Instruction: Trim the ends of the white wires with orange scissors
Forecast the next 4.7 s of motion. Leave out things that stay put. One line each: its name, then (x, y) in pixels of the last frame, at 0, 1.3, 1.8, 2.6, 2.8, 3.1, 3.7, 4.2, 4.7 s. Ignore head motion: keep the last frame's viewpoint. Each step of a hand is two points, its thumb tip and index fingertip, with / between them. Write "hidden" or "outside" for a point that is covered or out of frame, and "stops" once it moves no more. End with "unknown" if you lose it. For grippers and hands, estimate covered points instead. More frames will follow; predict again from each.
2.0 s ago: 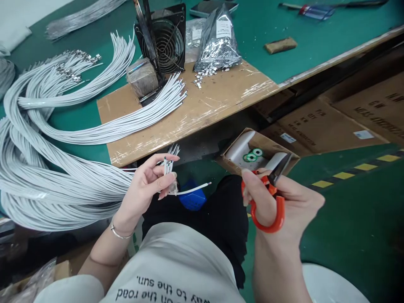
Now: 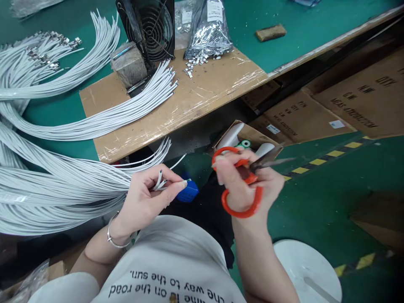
orange-handled scissors: (246, 174) (203, 193) (204, 192) (245, 177) (234, 178) (224, 181) (206, 191) (200, 190) (211, 194)
bunch of white wires: (160, 181) (156, 179) (157, 179) (151, 179) (148, 178) (147, 178) (148, 177) (152, 178) (159, 181)
left hand: (188, 184)/(181, 190) (183, 176)/(182, 177) (184, 175)/(182, 178) (171, 171)/(180, 180) (168, 167)/(173, 183) (168, 166)/(171, 185) (170, 169)/(174, 175) (177, 175)/(175, 177) (184, 180)/(176, 185)
right hand: (214, 158)/(219, 176) (192, 181)/(215, 199) (198, 179)/(219, 197) (194, 163)/(213, 176) (208, 162)/(216, 182) (197, 168)/(199, 177) (188, 177)/(205, 195) (192, 177)/(206, 196) (188, 179)/(189, 187)

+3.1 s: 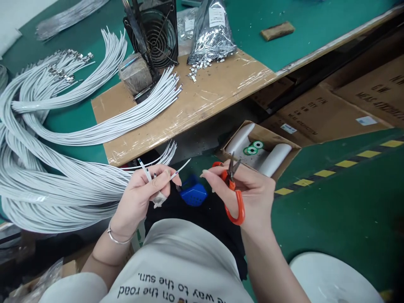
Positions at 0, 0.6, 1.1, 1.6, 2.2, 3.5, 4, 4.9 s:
orange-handled scissors: (231, 184) (212, 195) (207, 193) (217, 197) (276, 159) (264, 195) (193, 181) (203, 185)
bunch of white wires: (153, 180) (154, 179) (158, 180) (165, 183) (161, 187) (153, 168) (159, 173) (161, 183)
left hand: (173, 168)/(177, 187) (175, 172)/(180, 177) (182, 178)/(181, 180) (190, 182)/(182, 188) (185, 186)/(178, 192) (164, 157)/(177, 169) (171, 176)/(162, 181) (182, 186)/(171, 187)
right hand: (203, 171)/(205, 180) (194, 180)/(211, 198) (198, 180)/(213, 199) (193, 182)/(195, 189) (246, 151)/(245, 152) (226, 178)/(228, 187) (170, 174)/(173, 172) (180, 176)/(184, 184)

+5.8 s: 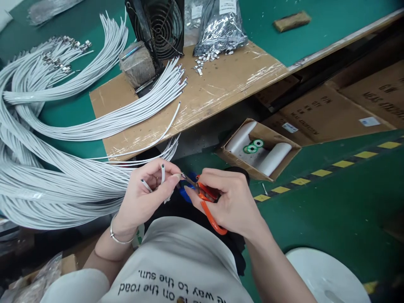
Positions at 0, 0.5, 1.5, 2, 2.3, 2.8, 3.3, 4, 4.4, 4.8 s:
orange-handled scissors: (203, 194) (204, 195) (230, 172) (225, 175) (208, 177) (214, 185) (221, 178) (211, 191) stops
bunch of white wires: (162, 177) (161, 178) (152, 170) (164, 180) (169, 184) (172, 187) (172, 184) (165, 183) stops
left hand: (179, 175)/(179, 179) (178, 175)/(180, 176) (169, 168)/(175, 177) (186, 178)/(184, 186) (190, 183)/(181, 192) (186, 188)/(184, 193) (188, 180)/(188, 179) (187, 178)/(190, 180) (188, 179)/(190, 183) (190, 179)/(194, 181)
right hand: (191, 186)/(215, 200) (196, 185)/(217, 202) (208, 162)/(211, 174) (197, 165)/(195, 165) (176, 172)/(182, 175) (181, 178)/(186, 182) (190, 169)/(193, 172) (201, 179)/(225, 198) (202, 179)/(225, 197) (207, 178)/(228, 197)

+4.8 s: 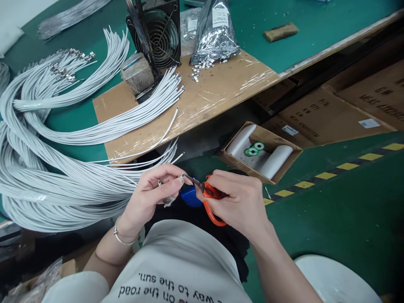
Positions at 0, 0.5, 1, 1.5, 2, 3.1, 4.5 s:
orange-handled scissors: (208, 192) (277, 167) (208, 190) (224, 176) (240, 172) (220, 201) (265, 189)
bunch of white wires: (163, 184) (157, 190) (163, 188) (164, 191) (168, 193) (174, 192) (173, 178)
left hand: (185, 180)/(190, 183) (179, 184)/(185, 189) (182, 185)/(183, 198) (186, 188)/(190, 197) (192, 191)/(194, 200) (196, 189)/(196, 190) (180, 177)/(185, 174)
right hand: (204, 180)/(225, 198) (246, 157)/(252, 183) (182, 185)/(183, 178) (198, 170)/(194, 174) (212, 160)/(210, 171) (200, 193)/(226, 205) (232, 174)/(246, 195)

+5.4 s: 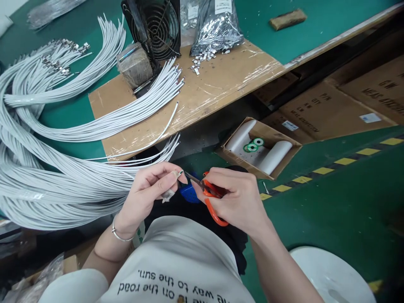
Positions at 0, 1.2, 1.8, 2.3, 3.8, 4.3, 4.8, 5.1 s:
orange-handled scissors: (208, 191) (204, 189) (205, 189) (208, 183) (220, 182) (210, 188) (210, 185) (241, 162)
bunch of white wires: (172, 177) (171, 178) (171, 178) (174, 179) (173, 184) (172, 180) (171, 190) (171, 189)
left hand: (176, 173)/(184, 180) (177, 172)/(184, 183) (179, 172)/(182, 183) (182, 175)/(176, 183) (185, 175)/(183, 182) (180, 170)/(179, 181) (191, 180)/(184, 189) (189, 178)/(183, 189)
right hand: (199, 181)/(223, 196) (203, 179)/(220, 196) (203, 178)/(219, 196) (186, 177)/(186, 173) (194, 172)/(191, 179) (186, 173)/(182, 181) (201, 175)/(200, 186) (214, 145)/(214, 170)

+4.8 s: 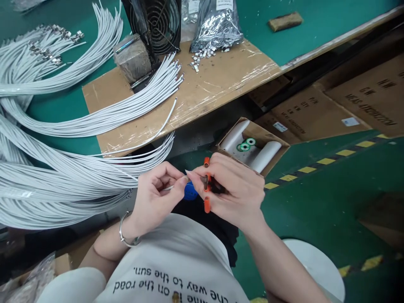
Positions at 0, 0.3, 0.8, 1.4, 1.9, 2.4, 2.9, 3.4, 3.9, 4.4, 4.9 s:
orange-handled scissors: (208, 183) (239, 159) (217, 177) (224, 168) (213, 196) (214, 199) (213, 199) (215, 187) (209, 195) stops
bunch of white wires: (169, 188) (169, 186) (169, 188) (169, 186) (170, 185) (169, 186) (169, 186) (172, 181) stops
left hand: (189, 178)/(182, 186) (187, 176)/(181, 186) (190, 182)/(182, 192) (189, 178)/(182, 187) (188, 174)/(190, 180) (188, 177)/(190, 180) (189, 177)/(188, 182) (186, 176)/(190, 179) (185, 173)/(188, 179) (187, 177)/(189, 189) (186, 180)/(187, 191)
right hand: (198, 173)/(199, 184) (214, 143)/(212, 167) (184, 172)/(208, 189) (201, 158)/(207, 170) (192, 187)/(221, 199) (197, 187)/(226, 200) (200, 186)/(226, 201) (200, 175)/(227, 192) (200, 185)/(222, 196) (199, 188)/(221, 199) (196, 185)/(220, 200)

